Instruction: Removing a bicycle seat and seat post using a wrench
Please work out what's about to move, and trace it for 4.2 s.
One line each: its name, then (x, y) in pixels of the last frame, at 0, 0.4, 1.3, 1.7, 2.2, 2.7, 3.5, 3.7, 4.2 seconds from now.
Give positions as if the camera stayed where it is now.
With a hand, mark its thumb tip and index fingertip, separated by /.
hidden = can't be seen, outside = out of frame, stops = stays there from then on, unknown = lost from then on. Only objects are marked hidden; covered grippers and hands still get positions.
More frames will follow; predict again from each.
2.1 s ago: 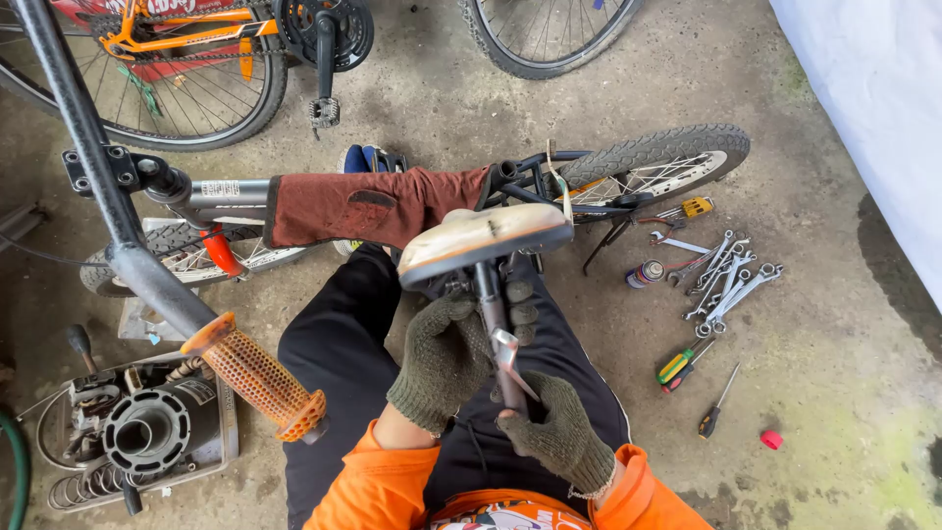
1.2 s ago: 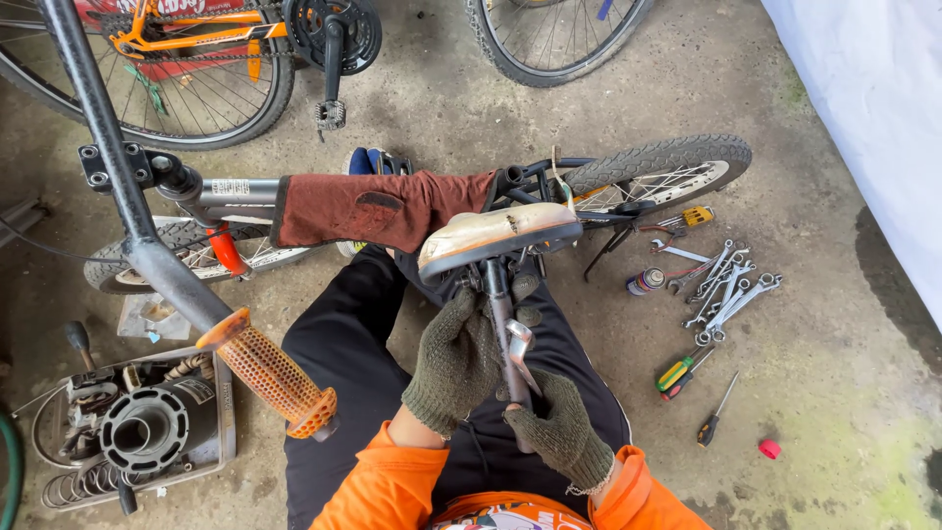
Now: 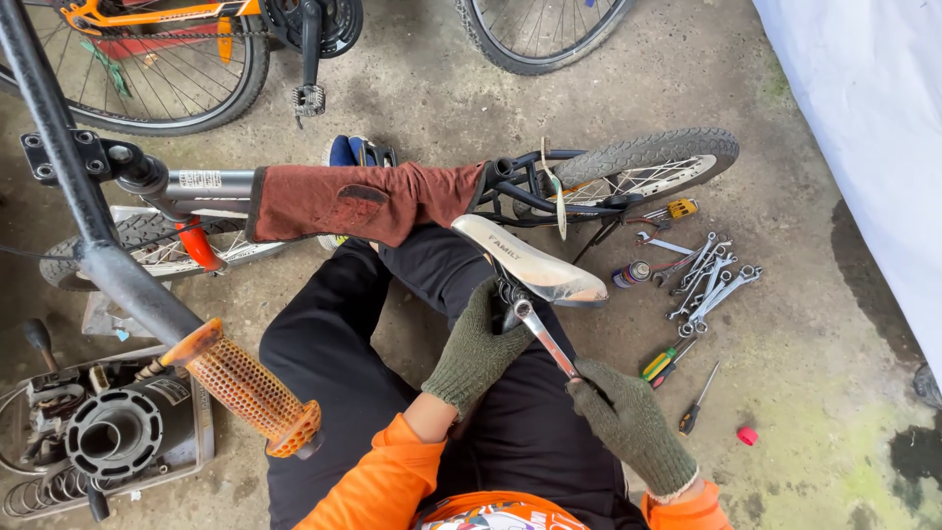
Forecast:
long silver ring wrench: (556, 350) (567, 342) (553, 335) (562, 353) (562, 355) (552, 364) (536, 364) (522, 358) (528, 363)
left hand: (532, 334)/(505, 281) (529, 342)/(503, 282) (480, 378)/(476, 370) (473, 360)/(474, 375) (468, 356)/(482, 377) (463, 360)/(471, 389) (490, 357)/(493, 394) (495, 352)/(500, 390) (489, 355)/(485, 388)
right hand: (578, 391)/(570, 375) (595, 372)/(589, 376) (580, 358)/(561, 367) (584, 374)/(560, 339) (582, 376)/(559, 369) (575, 376)/(564, 400) (547, 393)/(535, 413) (525, 390)/(512, 398) (542, 388)/(520, 404)

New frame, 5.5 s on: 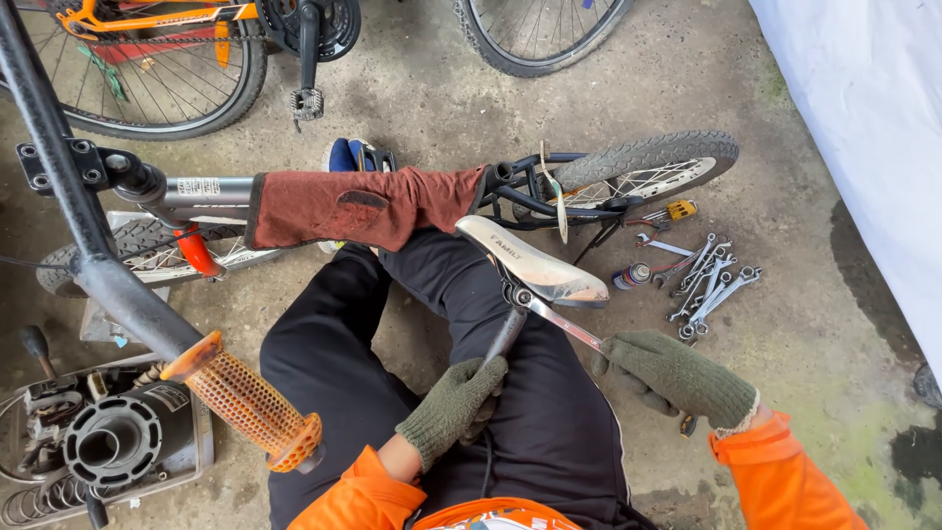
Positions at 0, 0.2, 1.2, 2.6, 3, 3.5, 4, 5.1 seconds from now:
long silver ring wrench: (580, 334) (579, 333) (559, 362) (557, 363) (561, 363) (582, 335) (572, 337) (570, 346)
right hand: (613, 348)/(602, 376) (607, 341)/(596, 372) (581, 380)/(574, 406) (577, 393)/(560, 415) (585, 385)/(573, 415) (615, 349)/(600, 378) (596, 343)/(588, 369) (596, 354)/(592, 382)

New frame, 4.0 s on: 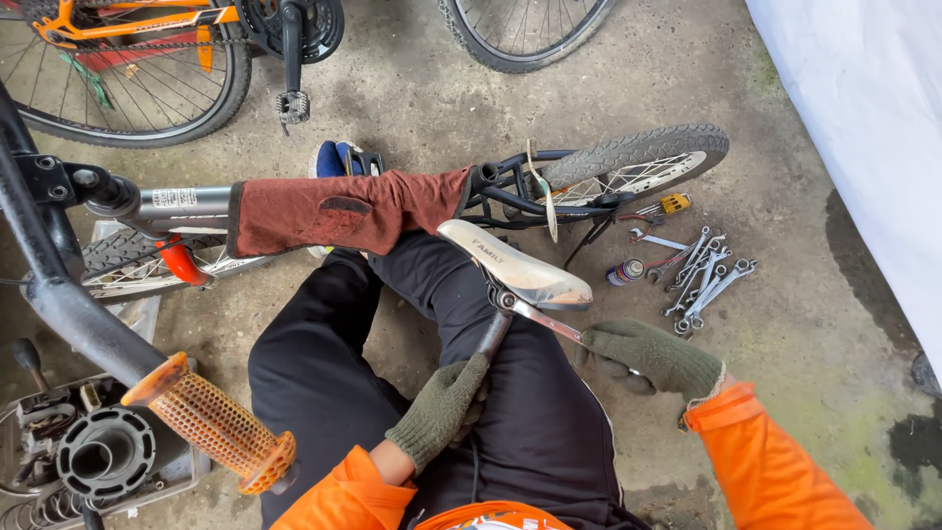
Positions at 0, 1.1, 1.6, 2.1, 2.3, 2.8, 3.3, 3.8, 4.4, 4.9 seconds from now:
white bicycle saddle with seat post: (514, 271) (520, 278) (512, 272) (516, 276) (517, 278) (524, 288) (524, 283) (524, 273) (519, 268) (469, 258)
long silver ring wrench: (567, 331) (565, 340) (560, 333) (563, 335) (563, 340) (561, 354) (545, 363) (527, 365) (521, 373) (524, 376)
left hand: (480, 357)/(477, 398) (480, 356)/(474, 401) (480, 355)/(474, 398) (485, 361)/(478, 400) (488, 366)/(477, 403) (482, 371)/(470, 407) (486, 365)/(472, 407) (496, 359)/(485, 408) (492, 375)/(482, 403) (477, 373)/(470, 392)
right hand: (590, 337)/(583, 363) (591, 348)/(588, 376) (584, 340)/(586, 373) (585, 340)/(588, 368) (583, 346)/(587, 378) (578, 368)/(589, 396) (559, 381)/(564, 412) (532, 390)/(523, 410) (528, 398)/(512, 415) (534, 407)/(506, 418)

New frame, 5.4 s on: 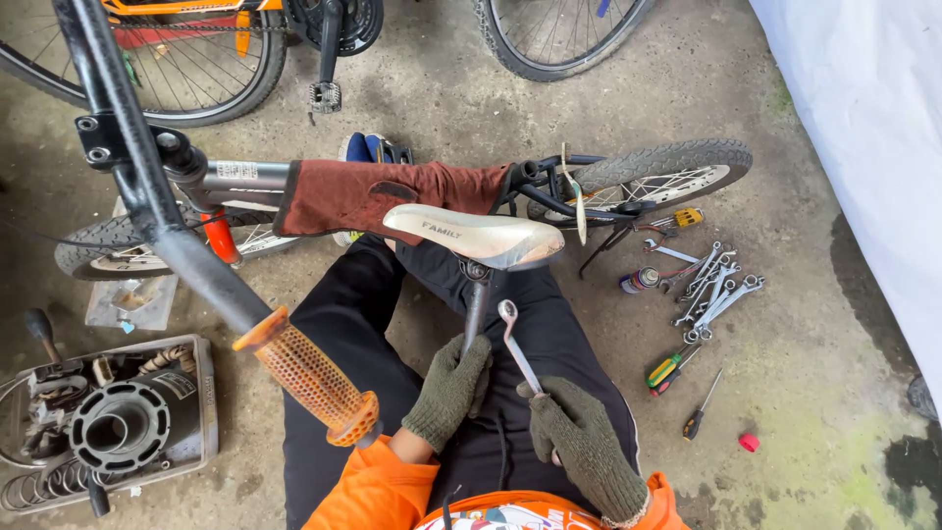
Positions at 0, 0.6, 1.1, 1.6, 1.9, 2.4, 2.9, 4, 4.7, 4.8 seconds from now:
white bicycle saddle with seat post: (477, 240) (478, 245) (466, 245) (475, 246) (500, 253) (503, 252) (509, 252) (537, 284) (491, 316) (488, 317)
long silver ring wrench: (527, 371) (541, 338) (529, 347) (529, 332) (532, 318) (546, 310) (553, 305) (573, 343) (530, 381) (529, 383)
left hand: (483, 343)/(484, 366) (471, 339)/(490, 370) (472, 343)/(488, 370) (475, 344)/(489, 371) (487, 350)/(495, 376) (489, 349)/(495, 376) (493, 349)/(495, 376) (496, 374)/(492, 401) (454, 425)/(458, 422) (449, 424)/(456, 422)
right hand: (541, 398)/(520, 394) (546, 366)/(553, 342) (539, 362)/(545, 337) (541, 356)/(539, 323) (550, 338)/(548, 310) (569, 336)/(563, 303) (578, 331)/(569, 300) (604, 362)/(612, 388) (556, 401)/(543, 421) (552, 402)/(542, 424)

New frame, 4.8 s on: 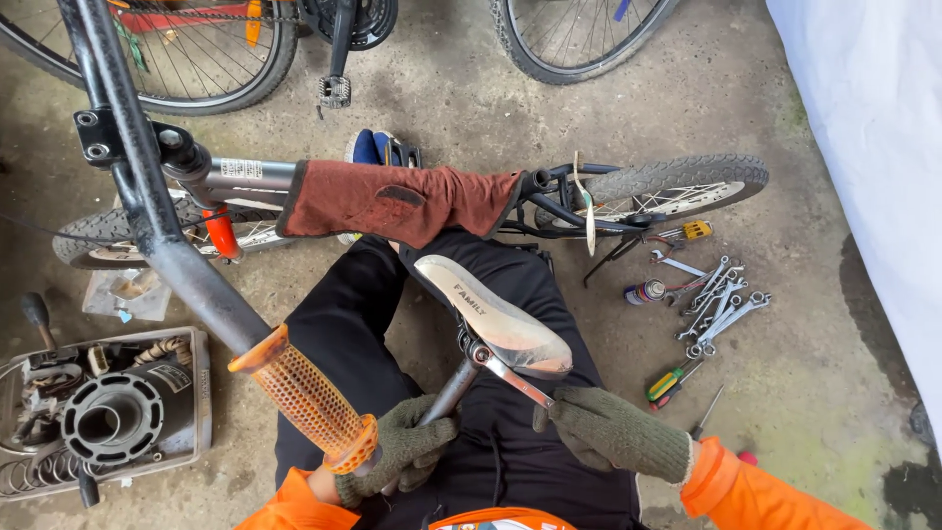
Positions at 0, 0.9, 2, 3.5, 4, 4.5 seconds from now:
white bicycle saddle with seat post: (492, 321) (496, 298) (473, 260) (593, 272) (681, 157) (663, 130)
long silver ring wrench: (530, 390) (519, 388) (502, 366) (673, 234) (755, 174) (757, 136)
left hand: (448, 427)/(454, 425) (460, 407)/(461, 420) (479, 373)/(476, 378) (529, 320)/(525, 308) (538, 200)/(526, 156) (526, 183)/(532, 157)
right hand: (552, 410)/(541, 431) (533, 418)/(523, 439) (510, 403)/(495, 414) (622, 295)/(632, 258) (672, 205)/(722, 191) (666, 173)/(727, 143)

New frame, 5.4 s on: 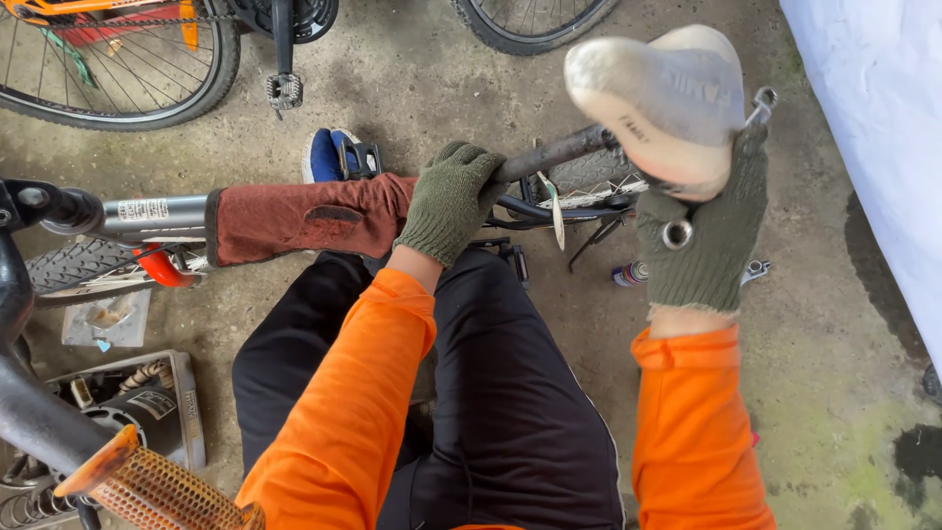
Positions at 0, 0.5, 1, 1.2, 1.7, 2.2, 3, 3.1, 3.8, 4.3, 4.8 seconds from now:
white bicycle saddle with seat post: (662, 112) (646, 110) (623, 114) (595, 99) (624, 92) (612, 96) (597, 96) (594, 105) (592, 100) (582, 104) (564, 124)
long silver ring wrench: (751, 124) (756, 123) (730, 170) (710, 151) (738, 109) (723, 90) (720, 103) (714, 135) (707, 106) (682, 106) (631, 201)
left hand: (502, 182)/(500, 168) (585, 171)/(545, 18) (563, 38)/outside (501, 6)/outside (585, 33)/outside (568, 61)/(517, 42) (551, 71)/(500, 42) (541, 51)/(502, 13) (538, 64)/(500, 54) outside/(531, 0) (517, 48)/(515, 63)
right hand: (754, 138)/(715, 125) (742, 141)/(699, 131) (720, 160)/(669, 136) (708, 154)/(654, 131) (720, 127)/(687, 109) (711, 119)/(679, 89) (694, 117)/(642, 110) (697, 136)/(648, 129) (680, 130)/(655, 105) (666, 123)/(629, 105) (658, 180)/(617, 156)

